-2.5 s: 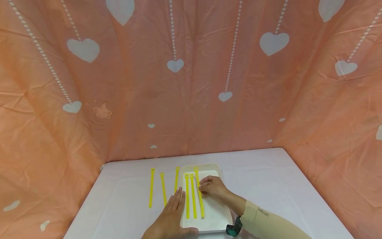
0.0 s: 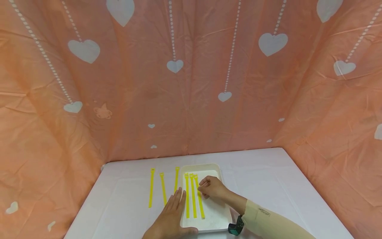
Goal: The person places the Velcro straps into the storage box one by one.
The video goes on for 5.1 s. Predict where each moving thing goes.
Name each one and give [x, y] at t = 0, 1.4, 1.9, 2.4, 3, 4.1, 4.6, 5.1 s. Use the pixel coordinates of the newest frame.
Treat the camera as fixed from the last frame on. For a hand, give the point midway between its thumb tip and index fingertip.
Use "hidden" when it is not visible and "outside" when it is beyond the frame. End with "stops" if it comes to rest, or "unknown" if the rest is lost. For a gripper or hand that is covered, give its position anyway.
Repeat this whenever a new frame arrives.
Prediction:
yellow Velcro strap: [152, 188] [152, 188] [152, 188] [152, 188] [152, 188] [152, 186] [150, 185] [150, 180]
left hand: [189, 211] [152, 182] [149, 181] [149, 181] [149, 182] [149, 184] [148, 183] [147, 178]
right hand: [197, 188] [216, 201] [215, 208] stops

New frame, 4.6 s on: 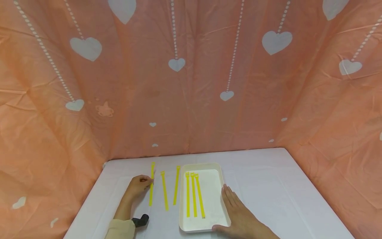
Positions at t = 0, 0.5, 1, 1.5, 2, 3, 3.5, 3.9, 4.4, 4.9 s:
yellow Velcro strap: [152, 184] [151, 179] [162, 176] [177, 176] [191, 182] [208, 187] [214, 190] [216, 192] stops
left hand: [149, 182] [148, 176] [159, 171] [173, 172] [187, 176] [205, 180] [210, 185] [212, 186] stops

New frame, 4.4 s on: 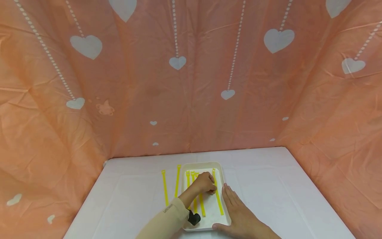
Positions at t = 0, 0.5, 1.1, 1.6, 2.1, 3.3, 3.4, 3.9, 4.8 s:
left hand: [213, 186] [213, 187] [204, 180] [187, 173] [170, 173] [162, 182] stops

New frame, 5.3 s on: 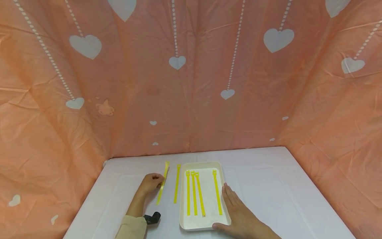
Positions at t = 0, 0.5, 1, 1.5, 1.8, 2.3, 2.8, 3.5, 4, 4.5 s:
yellow Velcro strap: [163, 183] [166, 176] [177, 174] [189, 180] [197, 184] [206, 186] [211, 186] [211, 191] stops
left hand: [161, 179] [163, 173] [174, 169] [187, 173] [195, 177] [203, 180] [208, 179] [208, 184] stops

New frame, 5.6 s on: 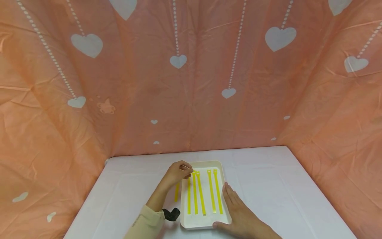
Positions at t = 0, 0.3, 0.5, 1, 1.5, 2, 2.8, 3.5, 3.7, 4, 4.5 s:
yellow Velcro strap: [177, 188] [177, 188] [177, 188] [177, 188] [174, 181] [171, 181] [168, 177] [170, 176] [170, 175] [171, 171] [183, 170]
left hand: [190, 170] [181, 168] [177, 170] [176, 174] [176, 176] [173, 177] [171, 177] [171, 176] [172, 174] [173, 171] [182, 169]

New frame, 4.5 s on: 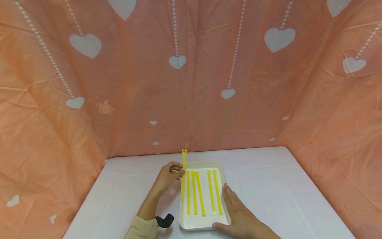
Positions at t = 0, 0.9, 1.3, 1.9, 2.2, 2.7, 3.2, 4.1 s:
yellow Velcro strap: [183, 175] [202, 182] [205, 186] [206, 190] stops
left hand: [182, 170] [199, 178] [202, 181] [203, 185] stops

